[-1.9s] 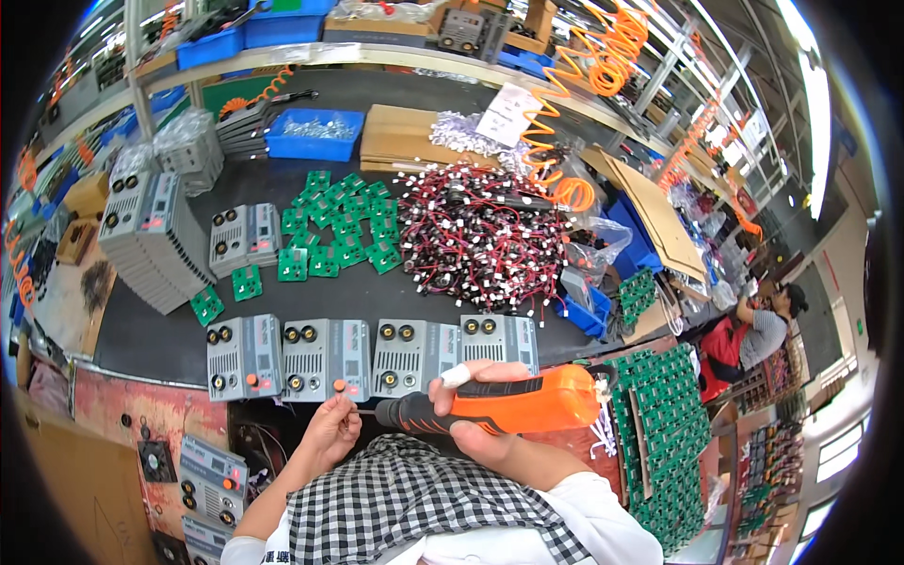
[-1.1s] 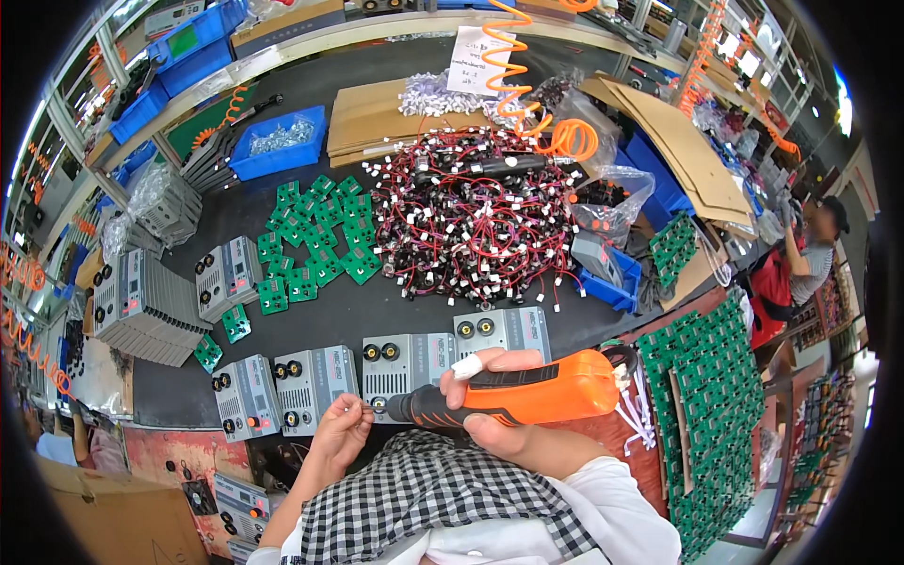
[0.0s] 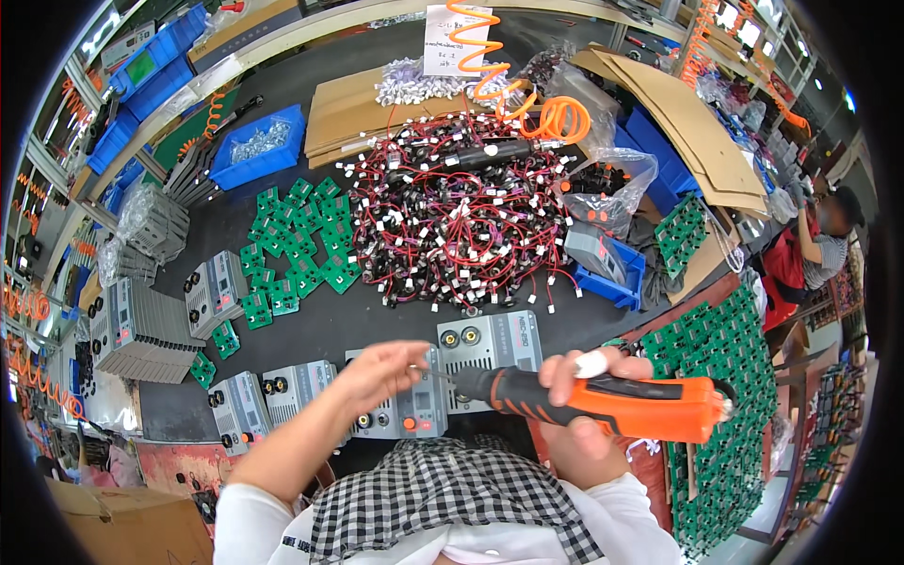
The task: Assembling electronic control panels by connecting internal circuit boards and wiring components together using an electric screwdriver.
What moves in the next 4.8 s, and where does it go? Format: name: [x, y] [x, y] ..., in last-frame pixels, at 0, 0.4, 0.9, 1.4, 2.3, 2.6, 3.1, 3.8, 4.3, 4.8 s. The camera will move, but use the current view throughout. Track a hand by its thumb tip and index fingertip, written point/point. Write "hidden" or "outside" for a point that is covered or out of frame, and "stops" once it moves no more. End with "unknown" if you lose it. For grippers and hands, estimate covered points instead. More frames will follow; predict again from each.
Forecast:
orange electric screwdriver: [600, 400] [654, 370] [630, 360] [344, 528] [252, 482] [217, 558] outside outside outside outside
small black wired connector: hidden [450, 225] [302, 278] [227, 477] [315, 554] [315, 563] outside outside stops
left hand: [403, 344]/[420, 348] [443, 230]/[434, 227] [300, 261]/[304, 266] [234, 474]/[239, 467] [316, 550]/[318, 548] [316, 558]/[318, 556] outside outside outside outside
right hand: [565, 433]/[627, 367] [648, 392]/[678, 335] [631, 379]/[661, 315] outside/[360, 485] [238, 513]/[209, 434] outside/[174, 524] outside outside outside outside

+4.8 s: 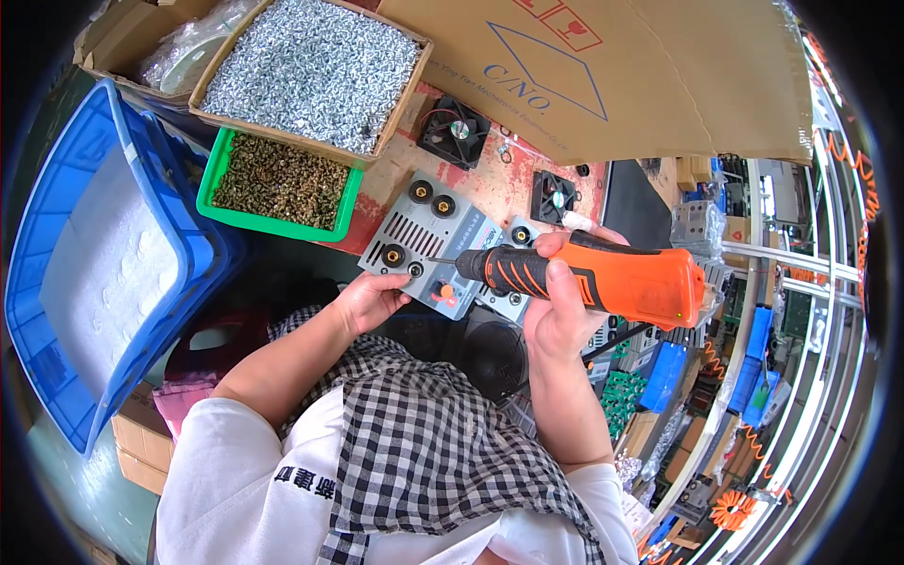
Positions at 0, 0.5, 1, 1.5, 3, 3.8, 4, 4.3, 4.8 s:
orange electric screwdriver: [590, 278] [577, 267] [520, 217] [599, 327] [640, 388] [552, 298] [551, 295] [525, 291] [594, 342]
grey control panel with orange knob: [432, 244] [427, 245] [428, 246] [449, 254] [449, 254] [428, 241] [426, 240] [425, 238] [453, 235]
left hand: [405, 277]/[414, 262] [402, 284]/[407, 270] [400, 270]/[406, 264] [401, 286]/[418, 290] [401, 272]/[407, 298] [395, 267]/[407, 274] [395, 266]/[406, 274] [396, 268]/[407, 273] [385, 270]/[395, 285]
right hand: [548, 265]/[602, 226] [515, 261]/[563, 216] [460, 235]/[485, 208] [548, 331]/[595, 292] [586, 389]/[644, 342] [471, 299]/[525, 245] [470, 298]/[525, 246] [441, 297]/[483, 246] [532, 339]/[589, 294]

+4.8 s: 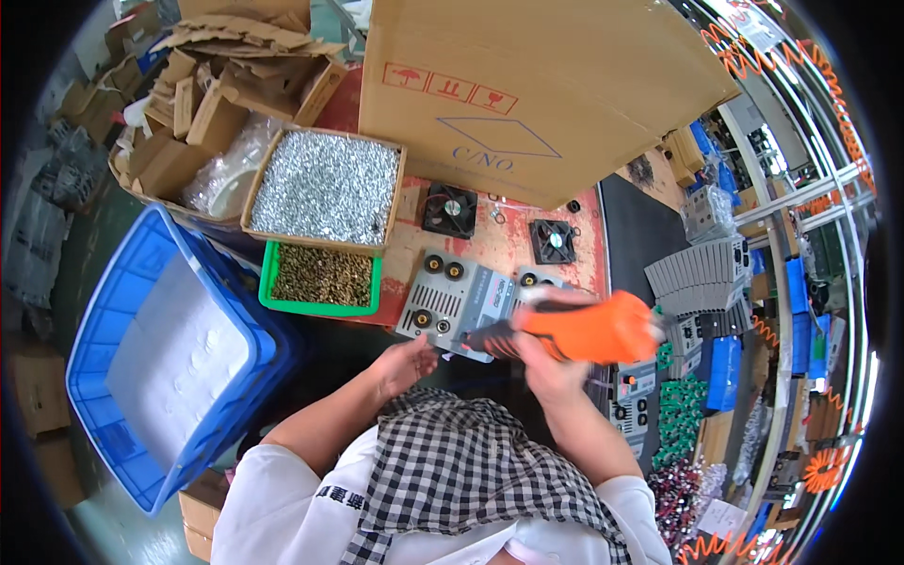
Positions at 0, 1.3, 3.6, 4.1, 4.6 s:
orange electric screwdriver: [572, 332] outside hidden hidden hidden
left hand: [421, 335]/[432, 345] [571, 426]/[593, 419] unknown
right hand: [518, 342]/[556, 296] outside [465, 430]/[468, 431] [465, 424]/[471, 428] [475, 439]/[478, 443]

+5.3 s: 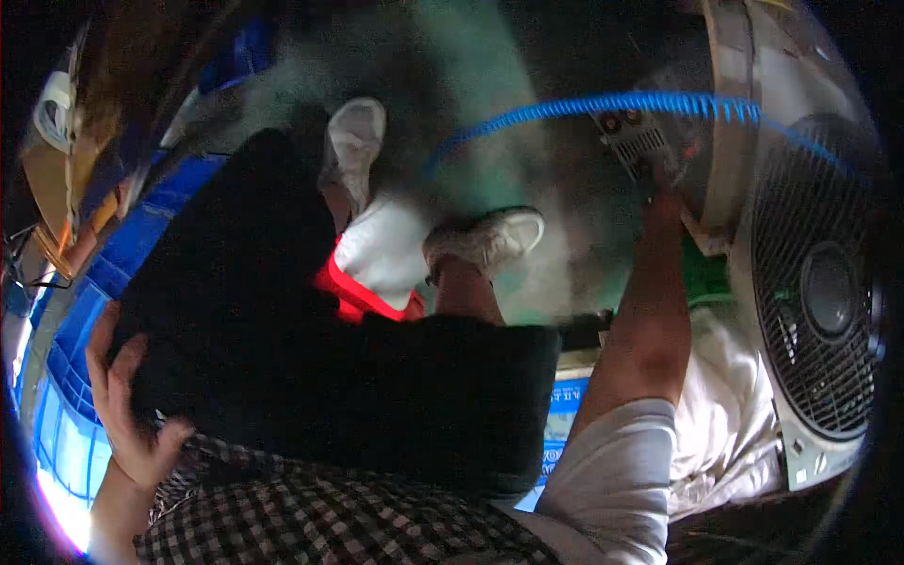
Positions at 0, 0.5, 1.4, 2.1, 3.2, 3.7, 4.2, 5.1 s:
grey control panel with orange knob: [643, 138] [610, 218] hidden hidden hidden hidden hidden hidden
left hand: [192, 428]/[136, 338] [219, 429]/[162, 342] unknown
right hand: [651, 162]/[647, 159] [630, 197]/[641, 192] unknown

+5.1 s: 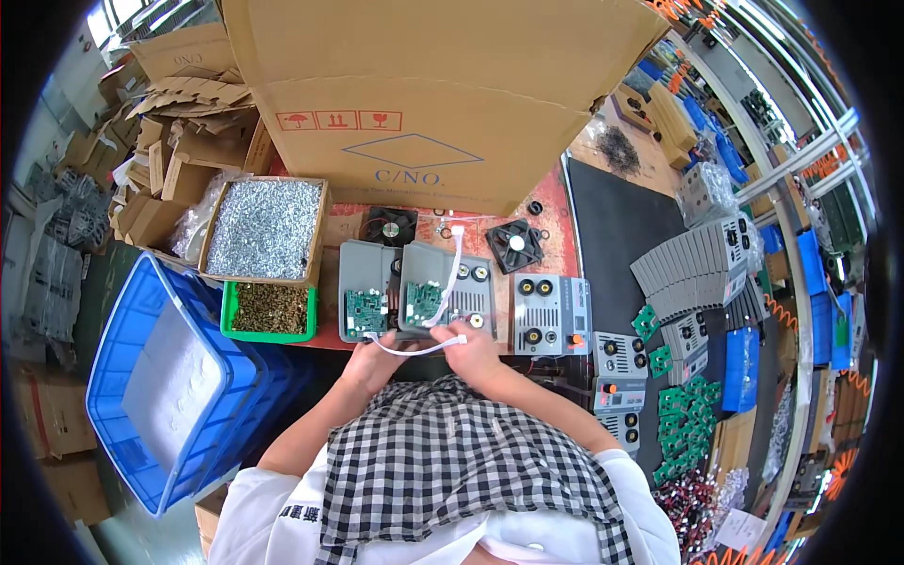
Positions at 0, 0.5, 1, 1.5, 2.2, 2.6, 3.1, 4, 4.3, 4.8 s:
grey control panel with orange knob: [446, 291] [440, 306] [448, 306] [420, 294] [416, 294] [417, 295] [417, 294] [406, 290] [411, 291] [413, 292]
grey control panel with orange knob: [551, 315] [551, 315] [559, 298] [479, 300] [472, 301] [475, 304] [473, 302] [444, 299] stops
grey control panel with orange knob: [619, 370] [619, 370] [619, 370] [619, 370] [624, 375] [622, 381] [619, 356] [526, 305] stops
grey control panel with orange knob: [619, 427] [619, 427] [619, 427] [619, 427] [619, 427] [619, 427] [619, 427] [619, 427] [615, 447] [604, 316]
grey control panel with orange knob: [370, 291] [360, 288] [364, 286] [359, 284] stops
left hand: [391, 332]/[399, 321] [391, 325]/[397, 318] [394, 324]/[410, 326] [389, 318]/[407, 319] stops
right hand: [446, 341]/[439, 333] [498, 356]/[501, 346] [567, 331]/[571, 332] [484, 359]/[486, 352] [609, 378]/[595, 382] [615, 390]/[603, 385] [593, 372]/[596, 368] [582, 447]/[570, 436] [596, 459]/[594, 451] [599, 360]/[609, 352]

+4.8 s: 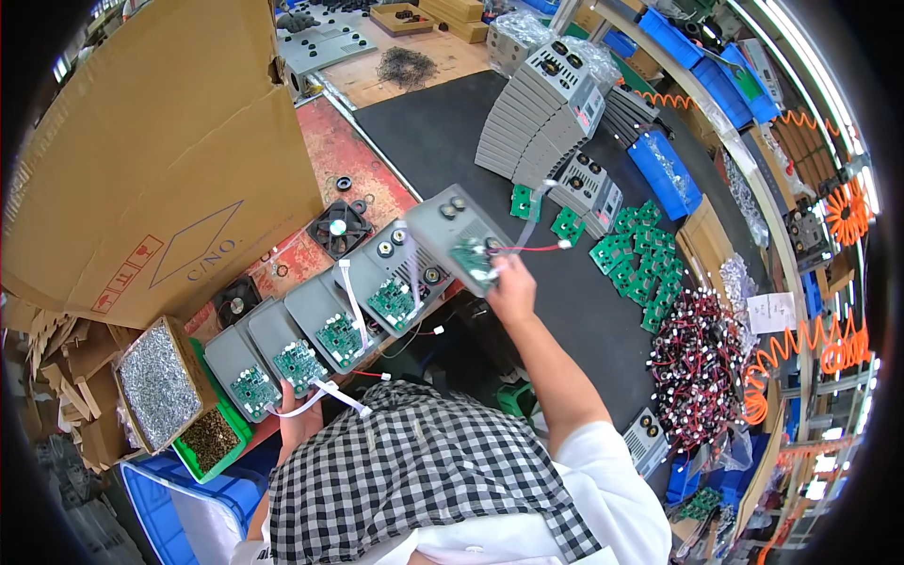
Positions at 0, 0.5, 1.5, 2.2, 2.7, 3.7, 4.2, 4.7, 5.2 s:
grey control panel with orange knob: [391, 278] [378, 288] [380, 290] [377, 290] [379, 294] [378, 293] [368, 291] [364, 291] [354, 299]
grey control panel with orange knob: [460, 239] [434, 249] [431, 250] [419, 257] [425, 256] [408, 259] [403, 257] [395, 259] [387, 262]
grey control panel with orange knob: [646, 442] [646, 442] [657, 409] [467, 212] [477, 211] [467, 229] [451, 237] [444, 246] [439, 253]
left hand: [282, 382]/[294, 371] [275, 380]/[287, 370] [282, 383]/[298, 372] [310, 386]/[289, 380] [304, 379]/[288, 381] [323, 349]/[297, 355] [334, 341]/[302, 350] [334, 345]/[311, 347] [323, 356]/[296, 366]
right hand: [493, 277]/[495, 264] [494, 313]/[508, 289] [659, 421]/[662, 418] [509, 237]/[503, 222] [515, 243]/[503, 255] [482, 244]/[473, 251] [483, 234]/[459, 254] [470, 246]/[452, 245] [467, 246]/[452, 246]

